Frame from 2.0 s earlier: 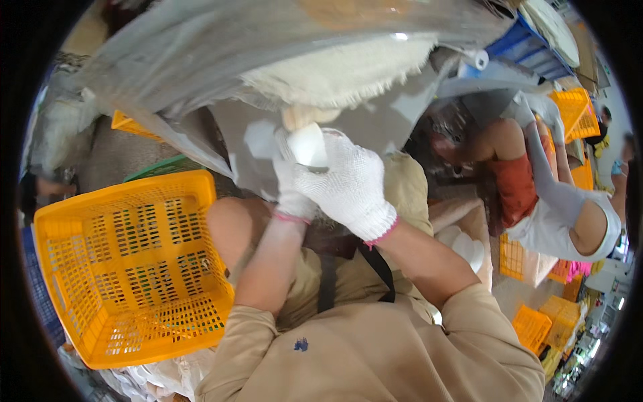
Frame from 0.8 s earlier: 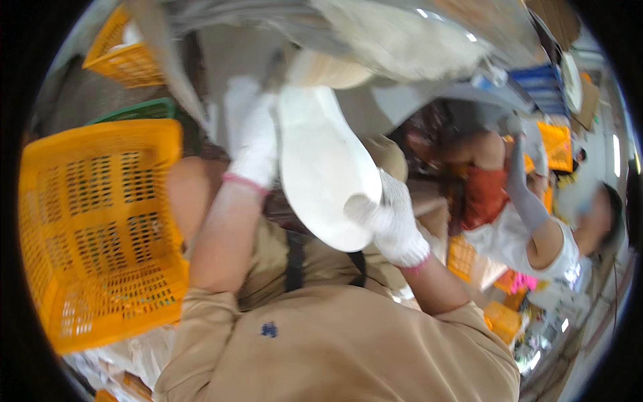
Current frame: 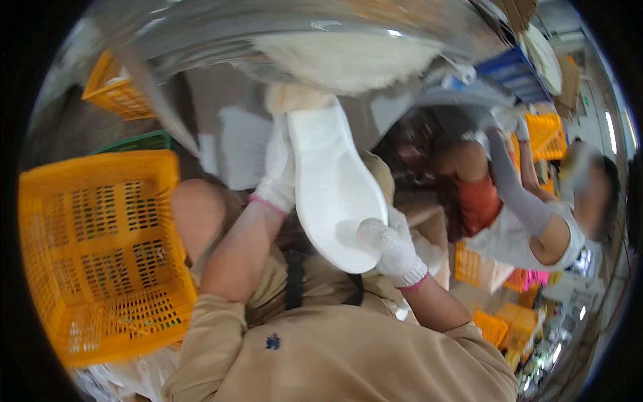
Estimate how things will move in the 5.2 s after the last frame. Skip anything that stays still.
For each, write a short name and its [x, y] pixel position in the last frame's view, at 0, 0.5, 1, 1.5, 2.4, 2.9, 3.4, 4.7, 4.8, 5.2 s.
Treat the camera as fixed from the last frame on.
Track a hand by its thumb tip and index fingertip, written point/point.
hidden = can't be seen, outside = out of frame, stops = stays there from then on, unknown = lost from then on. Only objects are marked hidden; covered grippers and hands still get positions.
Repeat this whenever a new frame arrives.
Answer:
plain white shoe sole: [334, 181] [350, 189] [306, 199] [414, 267] outside stops
round cream buffing disc: hidden hidden hidden hidden [562, 59] [525, 234] outside stops
cloth-lined orange crate of white soles: [422, 241] [422, 241] [422, 241] [422, 241] [422, 241] [422, 241] [397, 316] [314, 362] [300, 376] outside
left hand: [275, 109]/[311, 106] [300, 153]/[332, 153] [243, 128]/[276, 116] [278, 168]/[279, 171] [269, 188]/[265, 189] [274, 177]/[273, 181] [240, 220]/[240, 223] [359, 129]/[359, 118] [356, 129]/[357, 118] [359, 161]/[360, 152]
right hand: [354, 237]/[345, 207] [369, 224]/[377, 195] [320, 233]/[340, 183] [402, 281]/[417, 275] [571, 82]/[563, 64] [492, 271]/[496, 273] [370, 260]/[379, 246] [354, 332]/[354, 332] [342, 335]/[343, 334] [393, 223]/[396, 219]

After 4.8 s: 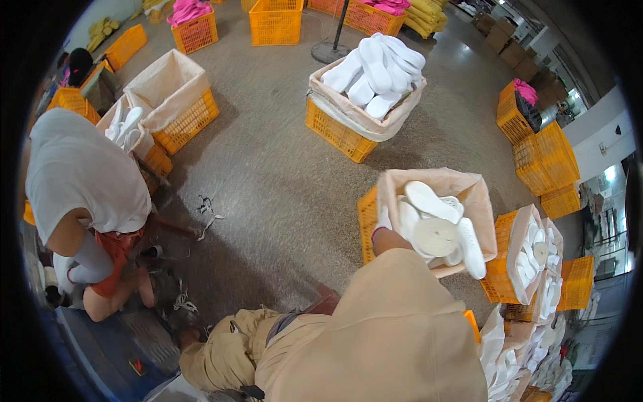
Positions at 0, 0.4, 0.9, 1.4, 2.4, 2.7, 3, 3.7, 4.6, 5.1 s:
cloth-lined orange crate of white soles: [430, 223] [483, 235] stops
left hand: [198, 385]/[190, 380] [212, 372]/[205, 367] outside outside outside outside outside outside outside outside
right hand: [362, 236]/[361, 232] [222, 304]/[217, 298] [265, 396]/[255, 398] [258, 375]/[250, 376] unknown

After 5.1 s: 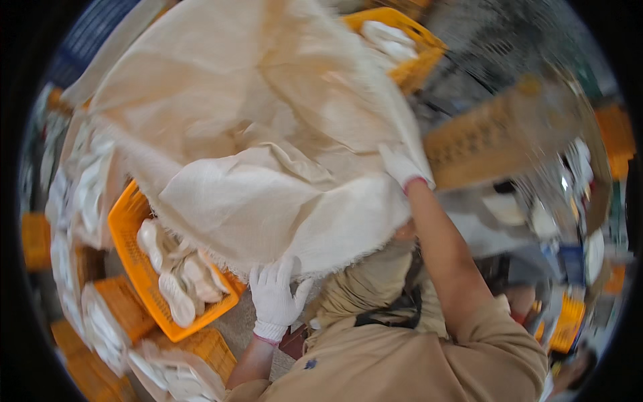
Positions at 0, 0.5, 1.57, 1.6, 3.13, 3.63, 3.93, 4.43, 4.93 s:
empty yellow-orange plastic crate: [256, 151] [256, 151] [250, 117] [247, 119] hidden outside outside [438, 356] hidden
cream cloth crate liner: [261, 146] [252, 130] [247, 111] [244, 113] hidden hidden outside [437, 357] hidden
orange crate of perforated soles: [173, 266] [173, 266] [173, 266] [173, 266] [173, 266] [173, 266] [173, 266] [173, 266] [178, 244]
left hand: [307, 284]/[291, 261] [308, 275]/[287, 266] [265, 253]/[247, 241] [257, 253]/[239, 240] unknown
right hand: [379, 145]/[388, 145] [343, 172]/[346, 163] [411, 144]/[399, 137] [410, 147]/[398, 139] outside/[523, 401] unknown

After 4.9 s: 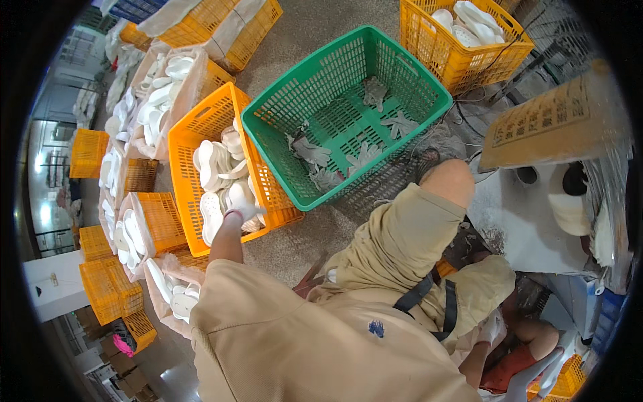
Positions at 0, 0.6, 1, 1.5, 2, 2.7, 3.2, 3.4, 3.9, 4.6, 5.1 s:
orange crate of perforated soles: [229, 171] [240, 207] [221, 253] [199, 218] [277, 80] [331, 70] stops
white perforated shoe sole: hidden hidden hidden hidden hidden [346, 135] [345, 136] [351, 154] [381, 234] [504, 287] [536, 266]
left hand: [256, 216]/[245, 198] [220, 236]/[217, 229] [209, 301]/[205, 289] [259, 328]/[257, 298] [375, 116]/[360, 107] [375, 141]/[373, 129] [352, 124]/[355, 110] [368, 138]/[370, 131] [374, 196]/[381, 182] [514, 256]/[514, 252] [540, 227]/[540, 224]
right hand: [486, 311]/[485, 310] [511, 272]/[515, 267] [288, 282]/[249, 227] [290, 304]/[301, 295] [388, 237]/[397, 223] [462, 309]/[467, 304] [461, 299]/[467, 293] [448, 297]/[453, 292] [416, 273]/[457, 215] [478, 323]/[493, 318] [531, 290]/[542, 286]

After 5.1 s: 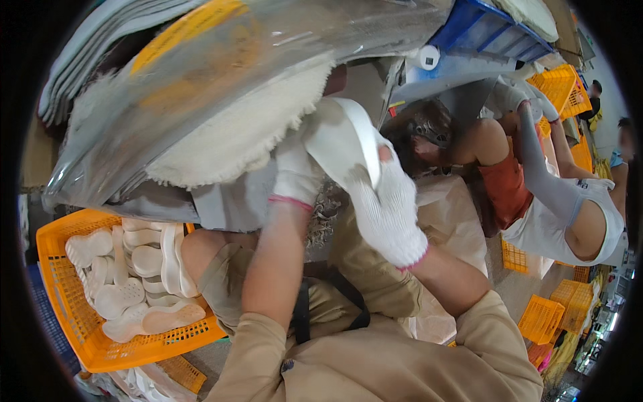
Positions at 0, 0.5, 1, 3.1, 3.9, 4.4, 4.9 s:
white perforated shoe sole: [344, 143] [299, 181] [346, 129] [274, 203] [269, 176] [288, 215] [306, 218]
left hand: [303, 118]/[307, 111] [289, 190]/[274, 166] [325, 117]/[332, 116] [249, 143]/[291, 136] [241, 172]/[258, 157] [248, 162]/[285, 155] [260, 170]/[291, 168]
right hand: [357, 176]/[364, 149] [324, 118]/[331, 117] [342, 152]/[380, 112] [250, 234]/[256, 202] [246, 203]/[271, 174] [295, 267]/[292, 242] [334, 282]/[338, 259]

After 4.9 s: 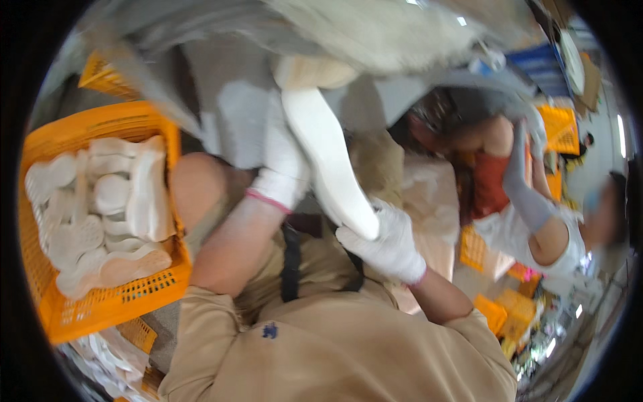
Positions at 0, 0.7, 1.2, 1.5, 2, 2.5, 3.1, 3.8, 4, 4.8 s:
white perforated shoe sole: [111, 194] [111, 194] [89, 204] [323, 253] [417, 132] [338, 95] [393, 93] [375, 119] [378, 107] [308, 100]
left hand: [289, 99]/[322, 105] [150, 168]/[128, 167] [102, 222]/[80, 219] [293, 269]/[313, 246] [376, 82]/[378, 73] [291, 111]/[265, 108] [361, 67]/[361, 74] [363, 77]/[356, 74] [370, 91]/[371, 93] [286, 87]/[308, 87]
right hand: [346, 235]/[351, 211] [436, 251]/[442, 241] [404, 199]/[405, 183] [393, 204]/[385, 166] [432, 174]/[458, 144] [394, 73]/[388, 74] [410, 110]/[427, 89] [377, 104]/[391, 71] [393, 153]/[389, 127] [286, 119]/[300, 101]

